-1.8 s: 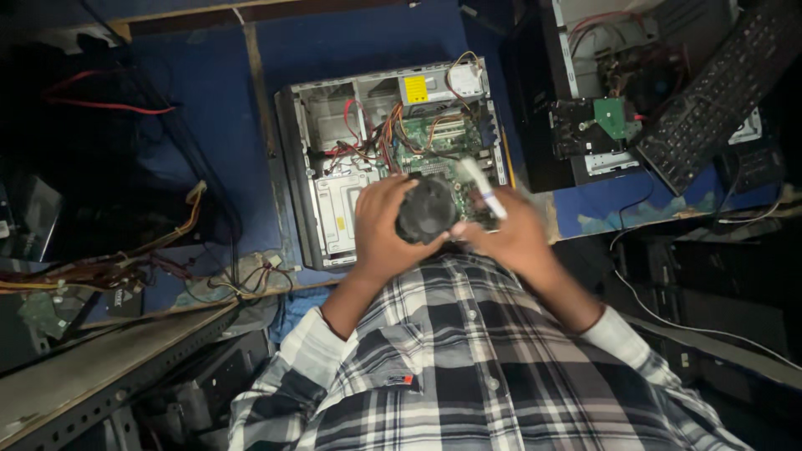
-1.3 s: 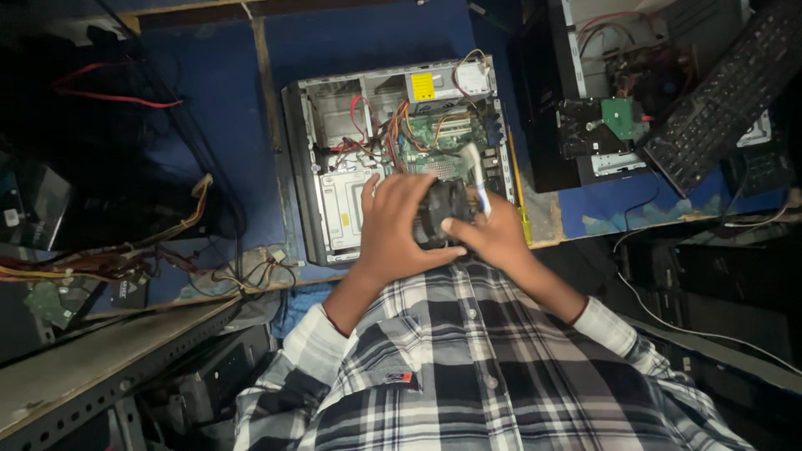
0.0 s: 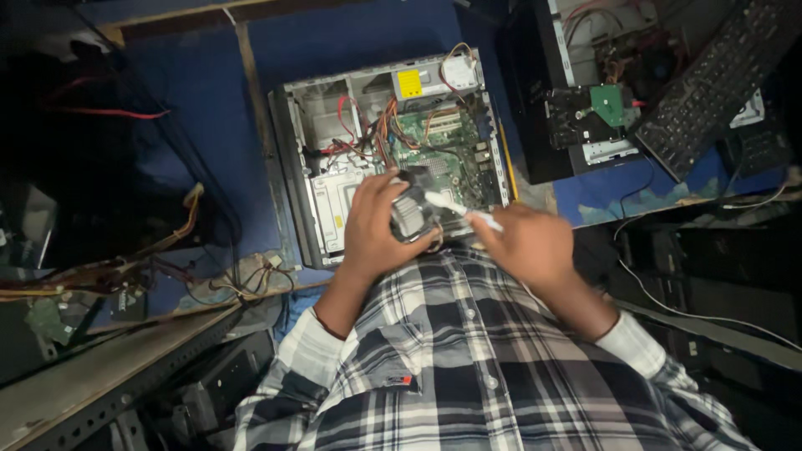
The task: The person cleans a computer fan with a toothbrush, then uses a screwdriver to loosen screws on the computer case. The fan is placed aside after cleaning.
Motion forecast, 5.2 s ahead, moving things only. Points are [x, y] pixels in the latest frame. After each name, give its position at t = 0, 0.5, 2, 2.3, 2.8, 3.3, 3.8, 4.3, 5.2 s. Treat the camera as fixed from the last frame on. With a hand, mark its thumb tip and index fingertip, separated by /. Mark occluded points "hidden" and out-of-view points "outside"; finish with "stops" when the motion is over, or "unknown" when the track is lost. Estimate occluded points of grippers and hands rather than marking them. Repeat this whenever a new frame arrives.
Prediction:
black CPU fan with round silver heatsink: [416, 208] [399, 199] [386, 205] [404, 210] [471, 202] [522, 186] [465, 196] [453, 195] [448, 186]
white and blue toothbrush: [474, 214] [483, 212] [481, 227] [491, 196] [492, 164] [542, 150] [552, 196] [508, 236] [514, 195]
left hand: [434, 232]/[402, 185] [424, 223]/[377, 177] [412, 219]/[362, 187] [431, 230]/[379, 187] [505, 253]/[451, 157] [552, 234]/[508, 148] [386, 186]/[429, 156] [387, 177]/[438, 154] [379, 172]/[421, 148]
right hand: [469, 219]/[495, 226] [478, 216]/[499, 218] [474, 233]/[492, 237] [468, 219]/[469, 202] [502, 191]/[463, 197] [554, 176]/[507, 173] [545, 223]/[518, 200] [498, 258]/[497, 179] [520, 206]/[528, 208]

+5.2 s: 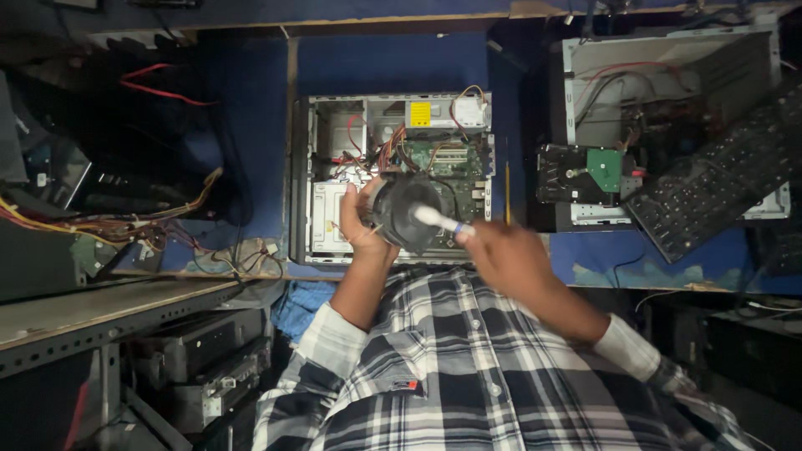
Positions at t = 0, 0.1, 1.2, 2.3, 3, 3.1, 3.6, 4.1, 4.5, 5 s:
black CPU fan with round silver heatsink: [407, 210] [406, 213] [412, 216] [424, 222] [441, 224] [448, 227] [433, 225] [415, 228] [389, 212] [393, 202]
white and blue toothbrush: [461, 228] [463, 225] [501, 209] [489, 216] [500, 205] [484, 209] [470, 204] [449, 196] [469, 194] [434, 208]
left hand: [345, 187]/[389, 172] [344, 190]/[387, 176] [361, 195]/[404, 179] [405, 213]/[410, 188] [439, 232]/[423, 188] [461, 247]/[434, 189] [447, 280]/[431, 186] [409, 270]/[400, 186] [399, 250]/[366, 174] [402, 237]/[383, 168]
right hand: [462, 238]/[475, 243] [465, 230]/[478, 237] [507, 219]/[505, 221] [492, 225]/[496, 221] [475, 234]/[474, 216] [461, 239]/[458, 216] [444, 234]/[442, 225] [442, 231]/[425, 214] [466, 195]/[459, 207] [432, 214]/[447, 229]

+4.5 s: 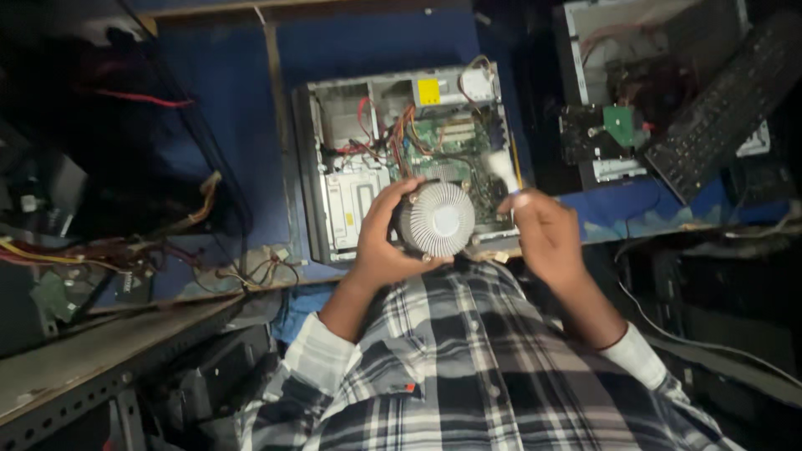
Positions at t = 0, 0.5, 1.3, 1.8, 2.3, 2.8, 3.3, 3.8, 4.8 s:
black CPU fan with round silver heatsink: [436, 219] [436, 208] [434, 211] [435, 210] [443, 225] [441, 227] [442, 233] [445, 240] [446, 245]
white and blue toothbrush: [515, 192] [478, 210] [481, 226] [522, 203] [498, 229] [479, 251] [486, 269] [493, 283] [499, 249]
left hand: [448, 258]/[410, 182] [448, 242]/[423, 172] [443, 245]/[424, 178] [444, 248]/[422, 176] [451, 266]/[428, 184] [447, 267]/[428, 188] [448, 273]/[425, 194] [459, 284]/[430, 201] [462, 280]/[443, 207]
right hand: [515, 194]/[502, 205] [480, 217]/[492, 229] [485, 231]/[493, 235] [504, 212]/[513, 221] [469, 230]/[464, 209] [459, 243]/[463, 221] [455, 255]/[458, 221] [460, 261]/[463, 231] [474, 256]/[487, 238]

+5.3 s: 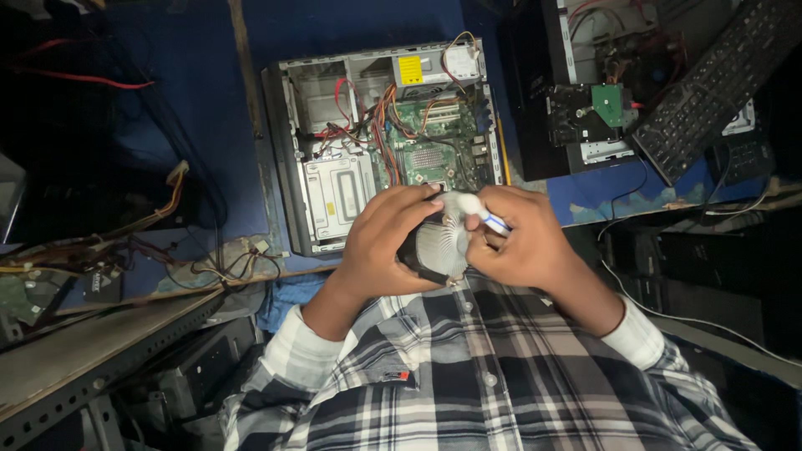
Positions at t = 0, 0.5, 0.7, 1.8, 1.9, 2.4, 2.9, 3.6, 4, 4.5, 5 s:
black CPU fan with round silver heatsink: [441, 238] [439, 235] [442, 231] [429, 221] [428, 220] [426, 221] [421, 218] stops
white and blue toothbrush: [489, 218] [488, 219] [531, 220] [575, 185] [567, 182] [509, 229] [472, 235] [480, 226] [474, 216] [494, 204] [496, 197]
left hand: [451, 270]/[437, 203] [451, 271]/[436, 197] [454, 275]/[420, 190] [441, 267]/[400, 182] [441, 267]/[401, 183] [441, 264]/[399, 186] [436, 260]/[396, 185] [435, 259]/[396, 184] [433, 258]/[397, 185] [435, 257]/[397, 179] [435, 254]/[395, 175]
right hand: [474, 234]/[477, 222] [468, 243]/[473, 224] [499, 230]/[497, 233] [552, 183]/[536, 226] [514, 208]/[519, 210] [510, 228]/[517, 234] [467, 240]/[494, 238] [465, 231]/[488, 228] [466, 230]/[487, 232] [484, 212]/[502, 223] [489, 209]/[519, 219]

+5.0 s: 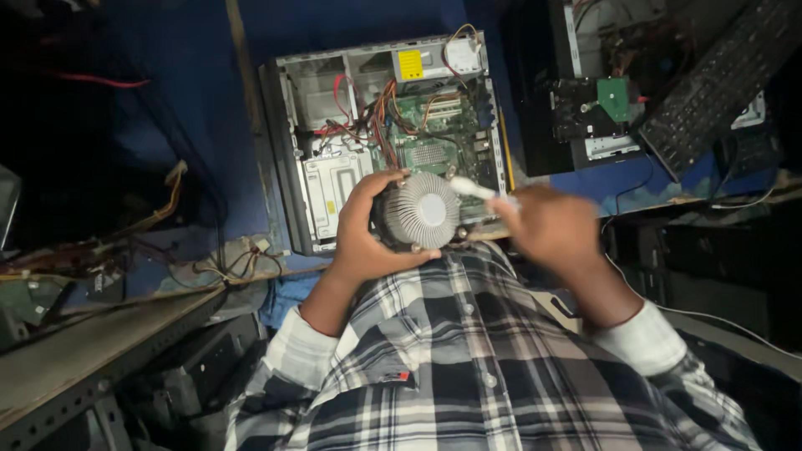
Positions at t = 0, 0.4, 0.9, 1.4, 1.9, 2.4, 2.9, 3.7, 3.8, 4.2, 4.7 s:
black CPU fan with round silver heatsink: [420, 212] [424, 206] [429, 205] [433, 199] [484, 219] [463, 213] [488, 210] [466, 210] [476, 210] [425, 215] [349, 226]
white and blue toothbrush: [497, 197] [481, 226] [477, 228] [568, 196] [577, 193] [619, 167] [546, 212] [554, 203] [535, 202] [548, 185] [544, 211]
left hand: [436, 253]/[395, 175] [445, 245]/[406, 174] [450, 243]/[411, 178] [448, 246]/[385, 169] [487, 266]/[436, 190] [472, 261]/[408, 178] [493, 243]/[458, 162] [455, 231]/[451, 169] [463, 238]/[462, 173] [439, 240]/[392, 182] [359, 233]/[313, 210]
right hand: [491, 208]/[521, 219] [470, 238]/[504, 239] [468, 238]/[492, 234] [546, 198]/[563, 207] [537, 205]/[573, 198] [586, 167]/[573, 173] [517, 216]/[540, 211] [523, 202]/[549, 202] [505, 207]/[528, 203] [531, 197]/[528, 207] [539, 227]/[539, 221]

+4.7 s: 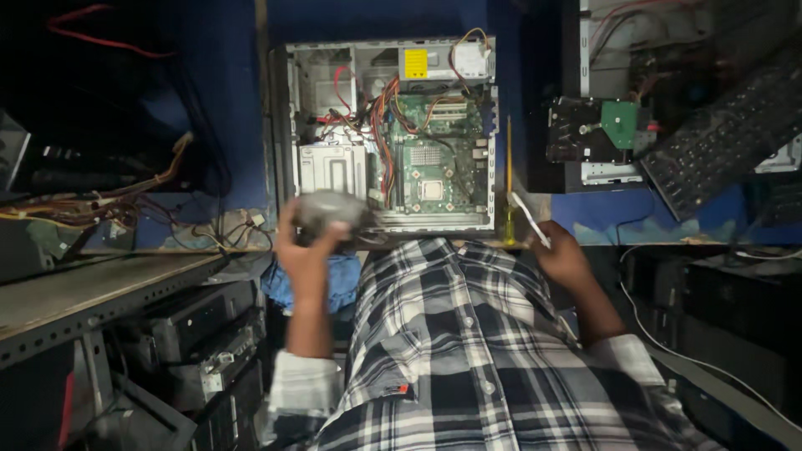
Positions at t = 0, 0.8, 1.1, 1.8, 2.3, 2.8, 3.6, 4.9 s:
black CPU fan with round silver heatsink: [331, 218] [227, 181] [232, 162] [229, 170] [198, 157] stops
white and blue toothbrush: [534, 223] [517, 201] [511, 194] [503, 195] stops
left hand: [341, 226]/[303, 199] [193, 178]/[233, 173] [204, 165]/[235, 156] [206, 191]/[263, 181] [298, 188]/[291, 177] [327, 187]/[320, 172] stops
right hand: [532, 239]/[534, 233] [525, 208]/[534, 211] [517, 200]/[534, 189] [485, 218]/[496, 205] [382, 192]/[388, 185] [348, 187]/[368, 182] [350, 182]/[365, 187] [340, 178]/[347, 170]

